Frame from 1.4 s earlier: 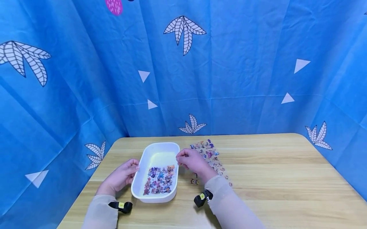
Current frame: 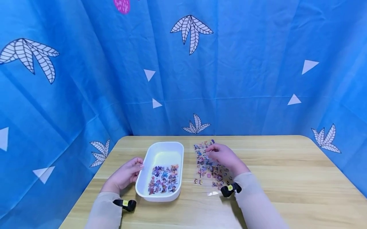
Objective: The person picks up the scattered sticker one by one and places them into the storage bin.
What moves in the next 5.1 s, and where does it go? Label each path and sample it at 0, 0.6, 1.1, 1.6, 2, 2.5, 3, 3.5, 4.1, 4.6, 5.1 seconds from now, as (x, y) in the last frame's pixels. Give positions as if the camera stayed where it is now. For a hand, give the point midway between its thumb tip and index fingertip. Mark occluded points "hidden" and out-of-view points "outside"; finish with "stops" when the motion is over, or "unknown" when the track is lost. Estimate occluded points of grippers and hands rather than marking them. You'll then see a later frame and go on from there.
clear sheet of small cartoon stickers: (220, 178) (220, 178) (220, 178) (220, 178) (221, 177) (221, 177) (220, 175) (221, 175) (222, 171) (218, 168) (210, 164)
right hand: (204, 153) (222, 151) (223, 156) (222, 162) (219, 163) (221, 165) (224, 165) (224, 163) (222, 157) (220, 153) (215, 147)

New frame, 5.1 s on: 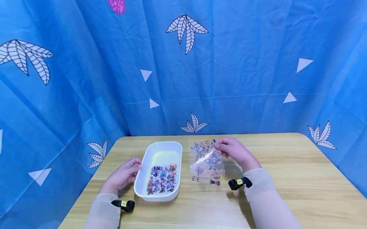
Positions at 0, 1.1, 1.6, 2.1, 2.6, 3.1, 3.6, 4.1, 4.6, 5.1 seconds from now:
clear sheet of small cartoon stickers: (208, 163) (187, 165) (177, 167) (166, 170) (163, 171) (163, 174) (162, 179) stops
right hand: (213, 146) (195, 152) (188, 153) (177, 156) (174, 157) (175, 160) (177, 158) (183, 156) (191, 154) (199, 152)

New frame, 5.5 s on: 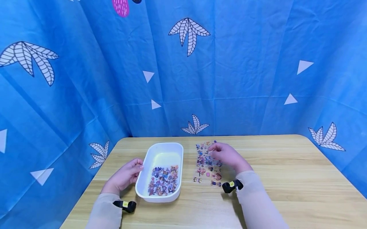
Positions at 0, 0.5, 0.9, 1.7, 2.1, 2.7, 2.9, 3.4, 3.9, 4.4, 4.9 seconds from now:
clear sheet of pink and orange cartoon stickers: (208, 171) (208, 171) (208, 171) (209, 170) (210, 169) (210, 168) (210, 170) (206, 163) (202, 159) (200, 154) (190, 159)
right hand: (207, 153) (215, 155) (219, 160) (217, 164) (219, 165) (218, 161) (218, 162) (217, 158) (216, 153) (212, 148) (203, 151)

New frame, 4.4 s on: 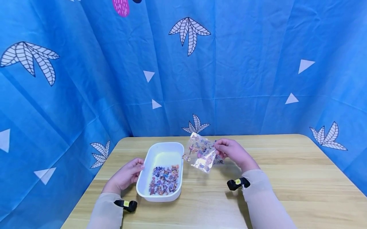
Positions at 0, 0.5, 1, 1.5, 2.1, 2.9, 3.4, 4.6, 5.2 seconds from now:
clear sheet of pink and orange cartoon stickers: (200, 153) (192, 158) (180, 162) (172, 166) (168, 171) (165, 173) (164, 176) (164, 181) (164, 181)
right hand: (213, 147) (203, 150) (193, 154) (186, 157) (183, 159) (179, 166) (177, 166) (192, 154) (202, 150)

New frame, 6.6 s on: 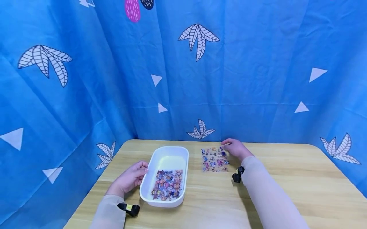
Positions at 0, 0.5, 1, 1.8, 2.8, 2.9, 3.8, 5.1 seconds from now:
clear sheet of blue and pink cartoon stickers: (215, 159) (215, 159) (216, 160) (215, 160) (214, 157) (214, 156) (211, 158) (184, 163)
right hand: (220, 146) (220, 148) (221, 151) (224, 153) (225, 153) (226, 153) (223, 151) (196, 155)

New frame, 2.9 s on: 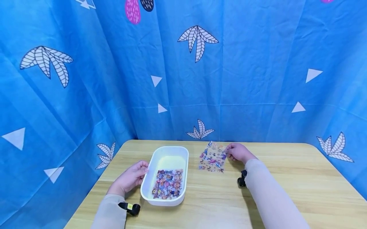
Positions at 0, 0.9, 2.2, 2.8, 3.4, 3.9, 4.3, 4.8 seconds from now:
clear sheet of blue and pink cartoon stickers: (213, 155) (210, 157) (184, 163) (176, 165) (171, 169) (171, 175) (170, 176) (168, 183)
right hand: (225, 152) (221, 151) (196, 154) (189, 157) (185, 158) (183, 162) (182, 164) (185, 162)

